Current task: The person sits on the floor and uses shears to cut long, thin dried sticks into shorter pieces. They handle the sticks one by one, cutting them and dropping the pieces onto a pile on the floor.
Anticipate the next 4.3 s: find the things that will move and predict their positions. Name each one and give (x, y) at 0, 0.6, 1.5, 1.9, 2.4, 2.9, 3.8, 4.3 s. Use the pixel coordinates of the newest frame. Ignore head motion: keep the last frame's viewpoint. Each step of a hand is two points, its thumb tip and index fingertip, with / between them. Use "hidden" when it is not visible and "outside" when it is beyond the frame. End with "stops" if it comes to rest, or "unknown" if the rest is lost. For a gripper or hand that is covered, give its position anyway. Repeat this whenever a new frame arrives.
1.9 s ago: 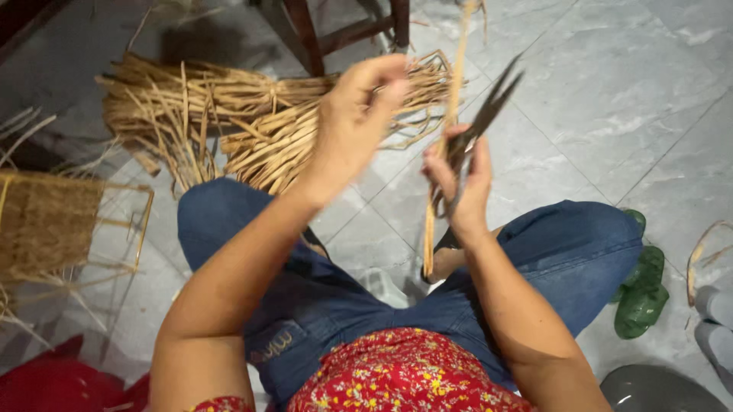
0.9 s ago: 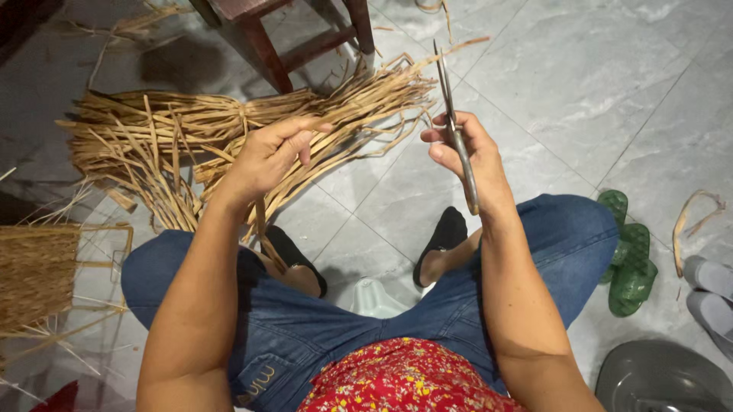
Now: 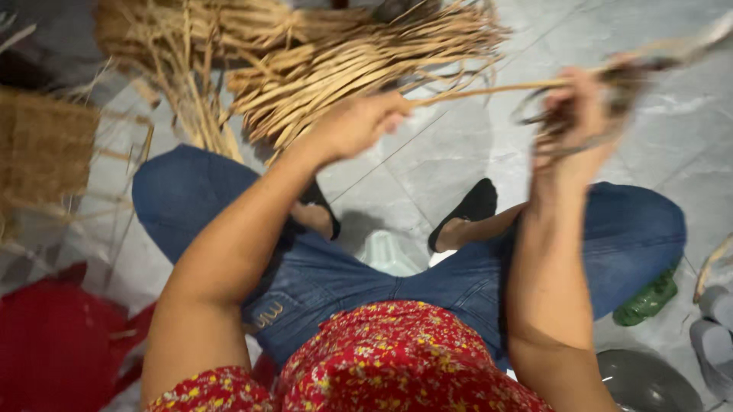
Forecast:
large metal shears: (619, 86) (602, 83) (582, 80) (575, 83) (559, 78) (511, 93) (473, 102) (476, 97)
long dried stick: (429, 101) (194, 114) hidden hidden hidden hidden hidden hidden
long dried stick: hidden hidden hidden (390, 76) (418, 48) (379, 2) outside outside
left hand: (398, 122)/(406, 109) (187, 103)/(167, 96) (321, 115)/(321, 113) (374, 104)/(369, 84) (417, 46)/(427, 35) outside outside outside
right hand: (583, 71)/(611, 54) (579, 69)/(599, 57) (549, 80)/(566, 68) (545, 77)/(562, 65) (527, 82)/(544, 63) (474, 107)/(486, 87) (456, 110)/(453, 98) (456, 102)/(451, 105)

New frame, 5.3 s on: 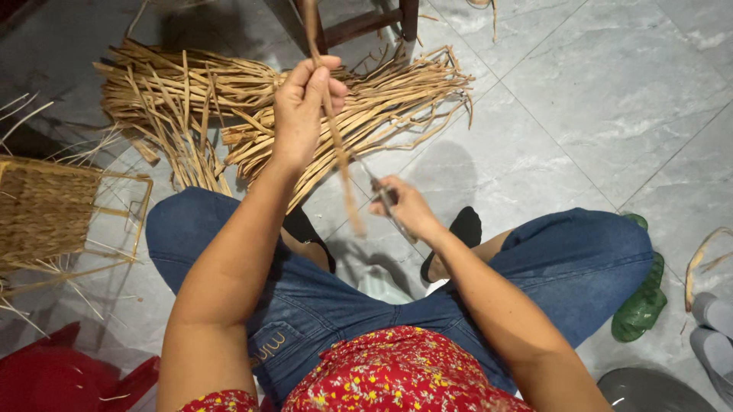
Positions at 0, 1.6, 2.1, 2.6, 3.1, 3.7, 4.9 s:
large metal shears: (384, 197) (483, 118) (470, 121) (483, 113) (498, 110) (479, 127) (451, 144)
long dried stick: (321, 74) (194, 140) hidden hidden hidden hidden hidden
long dried stick: hidden hidden hidden hidden (420, 135) (379, 42) (380, 64)
left hand: (324, 70)/(339, 65) (182, 108)/(177, 101) (302, 155)/(304, 149) (316, 176)/(314, 175) (402, 161)/(402, 153) (376, 94)/(391, 86) (377, 56)/(380, 57)
right hand: (370, 210)/(375, 189) (456, 123)/(467, 120) (446, 121)/(455, 114) (457, 117)/(467, 111) (471, 110)/(479, 105) (459, 124)/(465, 118) (436, 140)/(439, 141)

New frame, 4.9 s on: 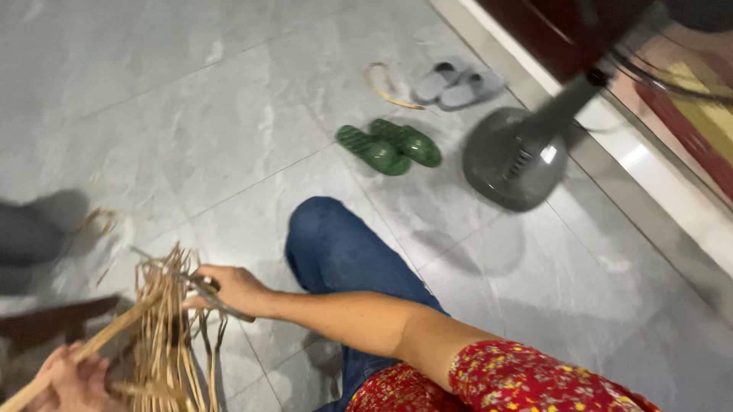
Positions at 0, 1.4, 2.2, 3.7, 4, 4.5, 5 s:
large metal shears: (197, 285) (190, 318) (111, 307) (115, 307) (153, 338) (254, 322) (152, 295)
long dried stick: (74, 358) outside outside outside outside outside outside
left hand: (59, 366)/(67, 355) outside outside outside (58, 407)/(70, 386) outside outside/(95, 395)
right hand: (183, 309)/(193, 293) (173, 339)/(174, 317) (110, 341)/(99, 308) (110, 343)/(103, 320) (143, 365)/(117, 343) (257, 342)/(243, 325) (174, 328)/(146, 295)

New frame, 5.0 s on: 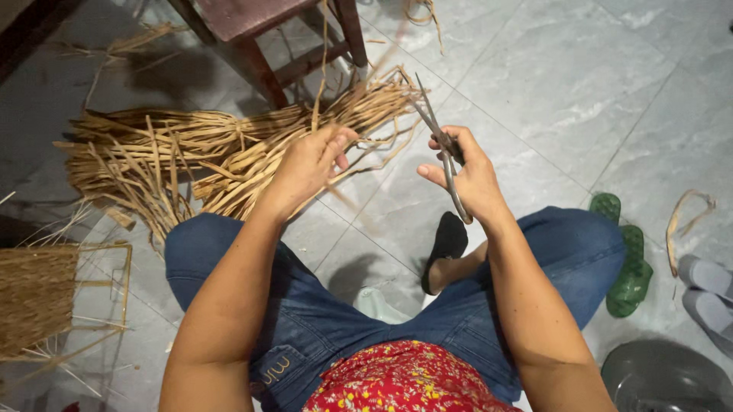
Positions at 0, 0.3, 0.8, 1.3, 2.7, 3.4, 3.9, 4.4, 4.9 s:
large metal shears: (442, 143) (446, 145) (459, 137) (467, 126) (483, 117) (501, 116) (479, 112) (486, 115) (458, 121)
long dried stick: (338, 126) (361, 144) (354, 148) (378, 164) hidden hidden hidden hidden hidden
pair of dried sticks: hidden hidden hidden hidden hidden (350, 165) (366, 132) (377, 187) (370, 191)
left hand: (341, 140)/(352, 137) (359, 158)/(366, 157) (354, 154)/(360, 148) (372, 174)/(380, 169) (274, 200)/(277, 195) (342, 172)/(352, 166) (368, 136)/(372, 131) (392, 171)/(399, 172) (395, 166)/(404, 166)
right hand: (419, 171)/(438, 137) (421, 167)/(436, 144) (435, 146)/(447, 138) (431, 138)/(446, 118) (474, 97)/(471, 103) (485, 104)/(492, 93) (446, 129)/(461, 104) (441, 131)/(464, 102) (415, 147)/(438, 116)

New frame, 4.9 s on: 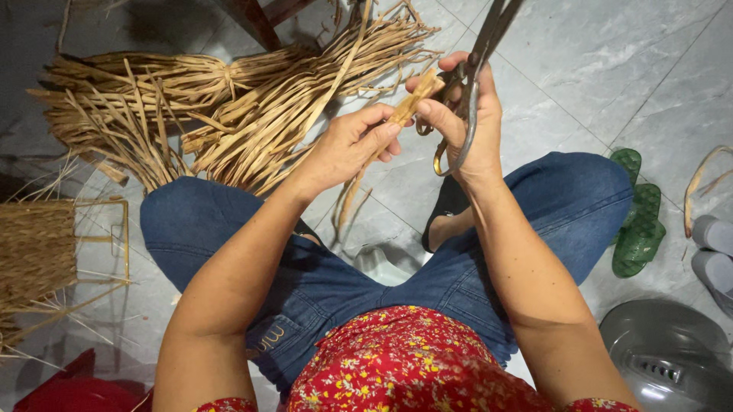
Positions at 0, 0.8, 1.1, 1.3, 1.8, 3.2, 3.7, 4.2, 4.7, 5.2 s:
large metal shears: (470, 71) (500, 77) (422, 151) (433, 118) (466, 94) (480, 82) (431, 93) (528, 63) (516, 91) (518, 73)
pair of dried sticks: (369, 154) (277, 61) (258, 80) (271, 76) (341, 108) (299, 167) (365, 144) (251, 95) (167, 185) hidden
left hand: (396, 126)/(407, 126) (261, 44)/(286, 31) (217, 28)/(241, 15) (270, 47)/(298, 53) (338, 131)/(349, 140) (328, 169)/(322, 166) (374, 152)/(366, 149) (245, 116)/(250, 114) (172, 178)/(171, 177) (266, 158)/(266, 157)
right hand: (420, 103)/(446, 66) (460, 95)/(479, 72) (406, 156)/(412, 137) (415, 136)/(431, 108) (440, 119)/(449, 87) (460, 96)/(465, 94) (402, 111)/(410, 82) (510, 44)/(530, 29) (521, 56)/(513, 56) (503, 61)/(515, 45)

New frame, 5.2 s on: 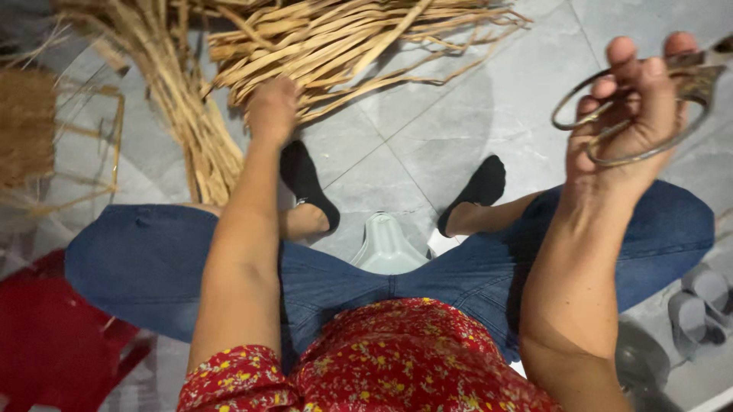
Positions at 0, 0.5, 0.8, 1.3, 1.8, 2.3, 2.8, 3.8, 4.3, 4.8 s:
large metal shears: (664, 89) (685, 89) (706, 88) (678, 119) (641, 114) (722, 109) (506, 122) (588, 95) (631, 84) (704, 95)
long dried stick: hidden (374, 65) (473, 73) (492, 118) (473, 123) (484, 68) (311, 75) (423, 89) (454, 128) (141, 76)
left hand: (291, 94)/(290, 92) (335, 123)/(332, 118) (438, 88)/(453, 82) (499, 123)/(501, 115) (488, 132)/(514, 107) (421, 52)/(451, 49) outside (434, 105)/(443, 95) (461, 148)/(470, 116) outside
right hand: (654, 70)/(674, 48) (668, 79)/(683, 59) (682, 80)/(701, 54) (632, 128)/(656, 85) (570, 149)/(616, 83) (677, 113)/(702, 80) (489, 138)/(518, 103) (543, 124)/(568, 94) (591, 86)/(627, 57) (703, 74)/(718, 67)

